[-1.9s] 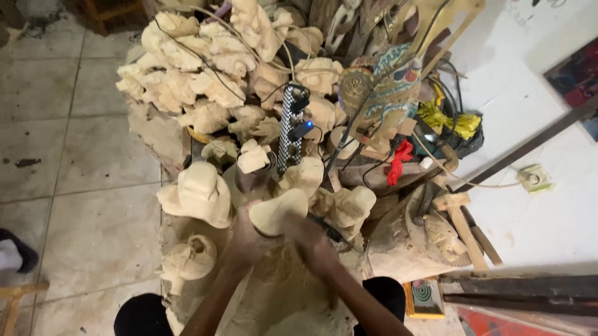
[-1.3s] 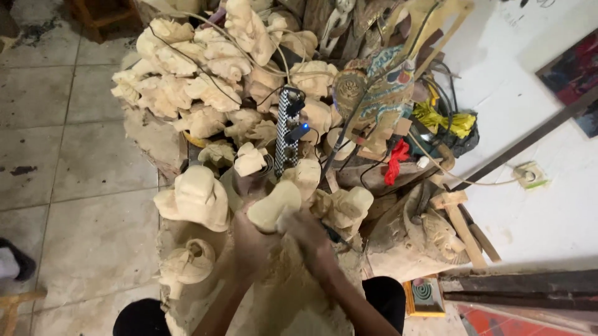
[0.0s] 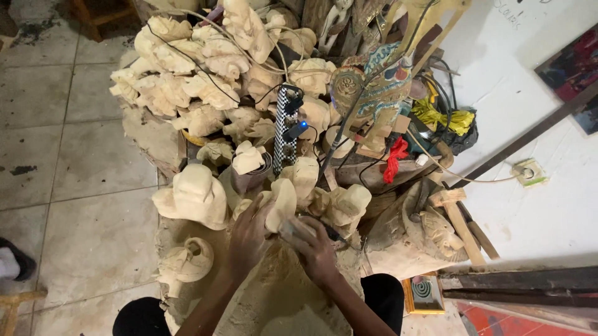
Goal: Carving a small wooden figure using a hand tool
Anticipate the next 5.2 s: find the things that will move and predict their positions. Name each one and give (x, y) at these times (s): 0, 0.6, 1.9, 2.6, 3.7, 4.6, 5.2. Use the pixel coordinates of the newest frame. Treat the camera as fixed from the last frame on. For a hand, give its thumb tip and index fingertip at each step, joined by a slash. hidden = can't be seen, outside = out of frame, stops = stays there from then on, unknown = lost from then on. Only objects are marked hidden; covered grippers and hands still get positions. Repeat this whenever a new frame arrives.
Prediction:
small piece of sandpaper: (288, 228) hidden hidden hidden hidden hidden (279, 216)
left hand: (288, 236)/(270, 203) (287, 241)/(269, 207) (258, 215)/(250, 226) (250, 198)/(252, 192) (255, 204)/(266, 198) (252, 208)/(268, 202) (260, 210)/(255, 189)
right hand: (294, 236)/(287, 231) (295, 202)/(285, 214) (279, 210)/(273, 217) (293, 230)/(283, 219) (295, 212)/(288, 206) (296, 217)/(290, 223) (282, 233)/(275, 221)

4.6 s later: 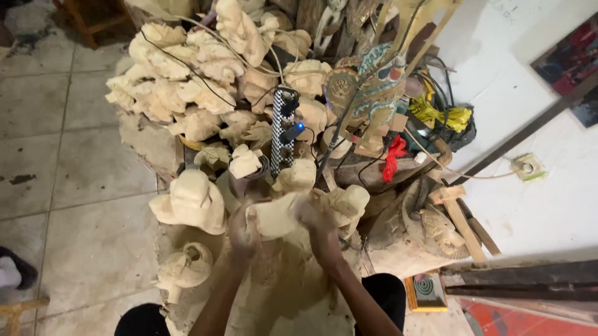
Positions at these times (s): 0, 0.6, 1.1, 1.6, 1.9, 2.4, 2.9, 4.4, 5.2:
small pale wooden figure with a flat base: (275, 217) (276, 207) (272, 220) (273, 213) (272, 215) (269, 214) (282, 206) (274, 210) (271, 215)
small piece of sandpaper: hidden (276, 219) (286, 214) (288, 215) (283, 222) (288, 213) hidden hidden (280, 191)
left hand: (250, 211)/(266, 205) (258, 214)/(252, 192) (261, 213)/(248, 193) (265, 215)/(258, 191) (276, 231)/(254, 191) (284, 232)/(264, 196) (274, 239)/(267, 194) (281, 231)/(247, 180) (275, 219)/(247, 188)
right hand: (294, 220)/(288, 226) (280, 236)/(273, 224) (292, 220)/(284, 206) (288, 226)/(286, 210) (284, 237)/(280, 221) (295, 227)/(285, 216) (274, 239)/(263, 228) (270, 225)/(262, 219) (278, 205)/(273, 214)

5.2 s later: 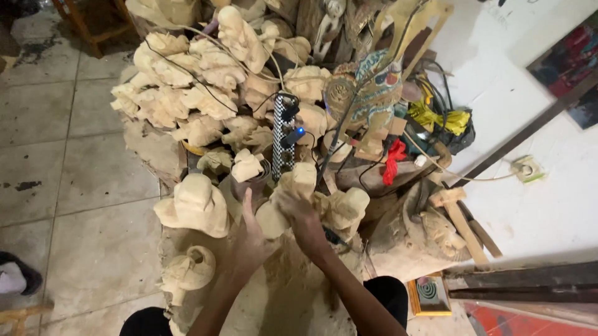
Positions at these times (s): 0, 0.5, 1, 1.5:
small piece of sandpaper: (279, 194) (291, 200) hidden hidden
left hand: (275, 222)/(247, 192) (281, 238)/(251, 188) (280, 231)/(253, 183) (283, 234)/(263, 186)
right hand: (278, 208)/(273, 217) (293, 212)/(288, 225) (301, 220)/(288, 214) (295, 219)/(280, 211)

